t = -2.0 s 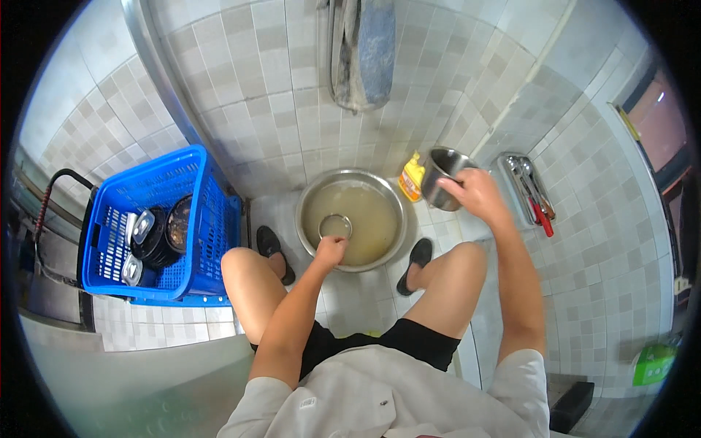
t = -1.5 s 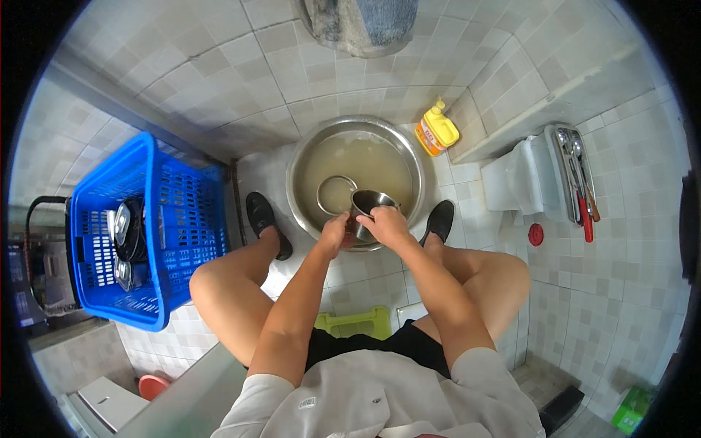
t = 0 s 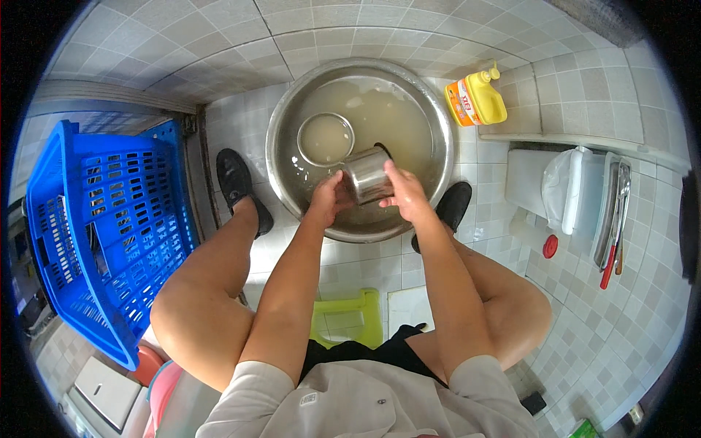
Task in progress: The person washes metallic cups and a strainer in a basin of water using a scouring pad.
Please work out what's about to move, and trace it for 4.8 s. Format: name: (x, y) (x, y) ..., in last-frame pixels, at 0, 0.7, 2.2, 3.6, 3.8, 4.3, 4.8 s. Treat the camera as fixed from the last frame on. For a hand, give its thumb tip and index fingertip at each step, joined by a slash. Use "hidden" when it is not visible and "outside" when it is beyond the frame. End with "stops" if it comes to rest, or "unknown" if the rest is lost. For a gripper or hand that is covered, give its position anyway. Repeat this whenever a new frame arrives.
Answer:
stainless steel cup: (368, 175) (356, 185) (340, 189) (358, 191) (356, 201) (344, 193) (357, 187)
steel wool scrubber: hidden (392, 187) hidden (361, 167) (365, 170) (374, 206) (385, 199)
left hand: (337, 170)/(346, 175) (329, 171)/(342, 173) (318, 175)/(328, 180) (352, 173)/(356, 194) (347, 178)/(352, 197) (328, 175)/(340, 181) (355, 193)/(371, 192)
right hand: (386, 163)/(378, 173) (403, 166)/(401, 172) (361, 176)/(359, 173) (366, 173)/(370, 167) (363, 172)/(364, 174) (377, 186)/(376, 183) (363, 188)/(376, 196)

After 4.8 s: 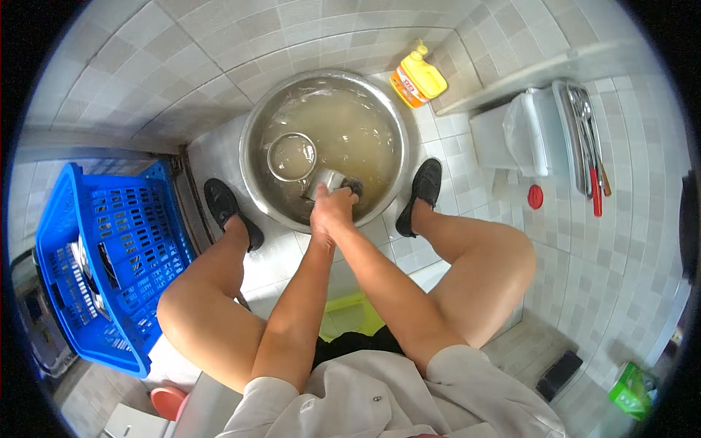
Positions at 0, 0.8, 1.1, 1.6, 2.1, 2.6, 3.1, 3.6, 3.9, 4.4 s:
stainless steel cup: (325, 185) (318, 186) (308, 178) (310, 189) (309, 181) (277, 164) (314, 172) (314, 210) (330, 203) (300, 160)
steel wool scrubber: (353, 188) (355, 168) (325, 172) (345, 160) (345, 169) (323, 166) (319, 164) (314, 161) (339, 161) (343, 169)
left hand: (325, 191)/(340, 186) (283, 181)/(300, 176) (274, 179)/(290, 178) (277, 183)/(294, 185) (273, 170)/(287, 173) (246, 176)/(267, 159) (272, 170)/(298, 161) (294, 158)/(294, 184) (303, 159)/(309, 179) (273, 157)/(292, 144)
right hand: (328, 183)/(344, 189) (342, 168)/(353, 167) (323, 191)/(334, 177) (315, 184)/(334, 172) (357, 166)/(353, 168) (338, 169)/(333, 157) (353, 152)/(337, 154) (309, 175)/(306, 173) (333, 165)/(335, 165) (346, 150)/(334, 156)

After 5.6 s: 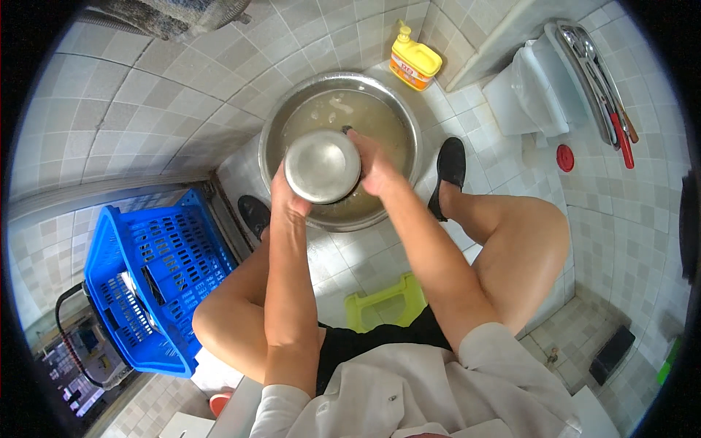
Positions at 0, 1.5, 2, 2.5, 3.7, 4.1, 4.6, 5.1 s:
stainless steel cup: (323, 166) (340, 183) (307, 177) (323, 172) (333, 169) (300, 174) (286, 172) (296, 178)
steel wool scrubber: (348, 131) (372, 169) (329, 168) hidden hidden hidden hidden hidden
left hand: (288, 156)/(301, 146) (326, 175)/(331, 176) (286, 167)/(293, 167) (351, 184)/(350, 173) (288, 179)/(318, 165) (259, 192)/(282, 175) (251, 185)/(273, 165) (257, 192)/(280, 176)
right hand: (349, 134)/(334, 141) (362, 160)/(358, 161) (338, 160)/(328, 150) (370, 149)/(370, 156) (352, 173)/(356, 174) (355, 147)/(360, 145) (363, 171)/(363, 161) (358, 124)/(359, 115)

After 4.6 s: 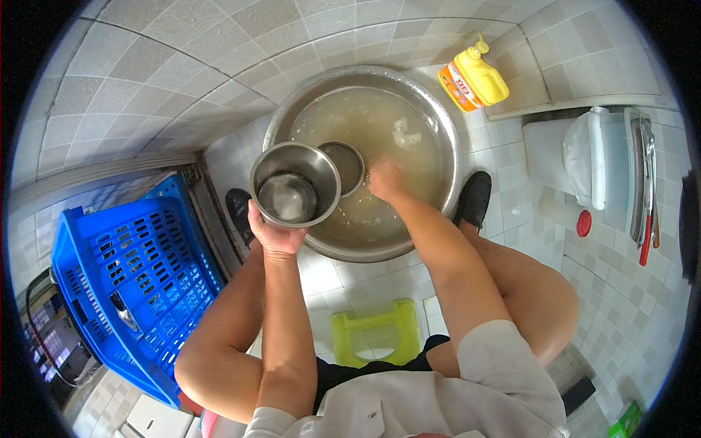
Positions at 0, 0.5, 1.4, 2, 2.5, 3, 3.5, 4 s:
stainless steel cup: (295, 185) (303, 191) (285, 189) (315, 189) (344, 199) (365, 220) (367, 217) (379, 178)
yellow-edged scouring pad: hidden hidden hidden (382, 187) (361, 229) hidden hidden hidden
left hand: (249, 197)/(279, 173) (254, 203)/(283, 183) (240, 207)/(275, 176) (267, 201)/(294, 181) (315, 199)/(328, 195) (331, 209)/(346, 193) (333, 189)/(358, 189) (339, 187)/(361, 185)
right hand: (375, 185)/(376, 172) (382, 132)/(385, 120) (353, 215)/(352, 209) (390, 191)/(385, 186) (347, 217)/(336, 216) (352, 267)/(340, 230) (363, 255)/(360, 231) (354, 231)/(351, 206)

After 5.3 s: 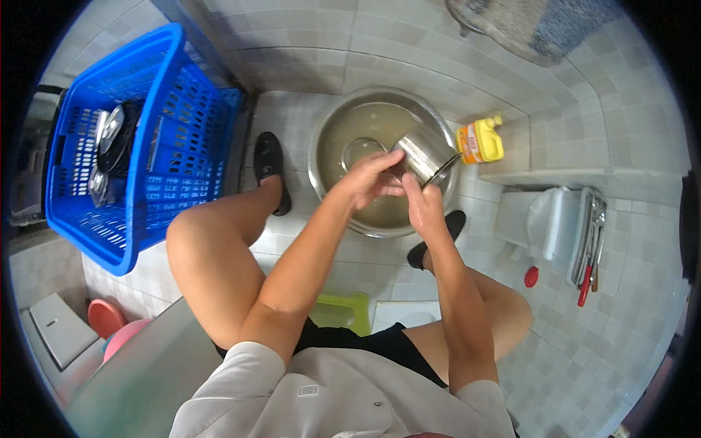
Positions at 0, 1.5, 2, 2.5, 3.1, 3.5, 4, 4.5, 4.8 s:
stainless steel cup: (426, 155) (403, 153) (422, 155) (395, 182) (380, 184) (398, 196) (393, 183) (372, 191) (390, 203)
yellow-edged scouring pad: hidden (402, 190) hidden hidden (409, 179) (407, 181) (405, 184) (403, 187) (416, 198)
left hand: (402, 152)/(405, 155) (378, 138)/(394, 139) (381, 133)/(397, 147) (390, 170)/(397, 148) (361, 156)/(381, 166) (388, 175)/(400, 168) (369, 155)/(385, 168) (367, 165)/(383, 172) (370, 178)/(386, 180)
right hand: (409, 179)/(401, 174) (391, 193)/(396, 184) (396, 193)/(394, 179) (407, 189)/(396, 176) (411, 217)/(406, 200) (432, 174)/(404, 170) (385, 219)/(382, 207) (410, 227)/(407, 206) (399, 232)/(394, 214)

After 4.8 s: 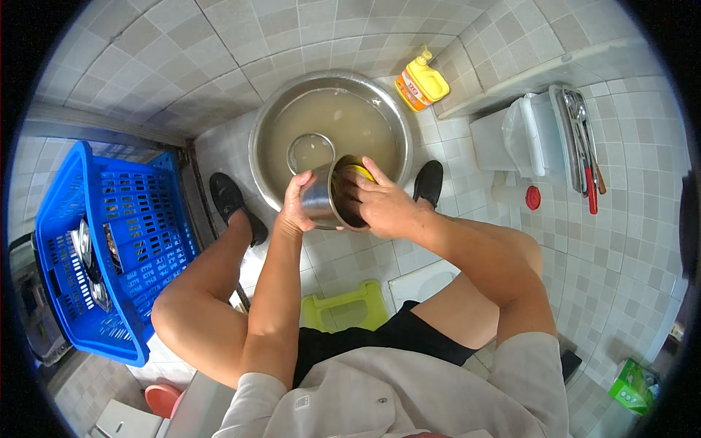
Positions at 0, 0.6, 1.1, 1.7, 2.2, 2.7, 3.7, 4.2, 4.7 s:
stainless steel cup: (334, 194) (330, 166) (312, 173) (303, 175) (334, 205) (341, 195) (324, 170) (329, 196) (305, 176)
yellow-edged scouring pad: (356, 176) (370, 172) (377, 170) (341, 155) (324, 160) (342, 158) hidden hidden (329, 171)
left hand: (299, 182)/(322, 171) (289, 158)/(323, 154) (278, 165)/(295, 162) (277, 160)/(296, 160) (320, 162)/(329, 177) (324, 174)/(327, 181) (296, 153)/(316, 155) (316, 166)/(327, 173) (296, 165)/(306, 165)
right hand: (354, 219)/(342, 203) (358, 149)/(347, 154) (374, 161)/(372, 158) (361, 144)/(357, 143) (329, 167)/(325, 163) (336, 160)/(328, 169) (344, 152)/(331, 151) (341, 157)/(328, 157) (323, 175)/(330, 164)

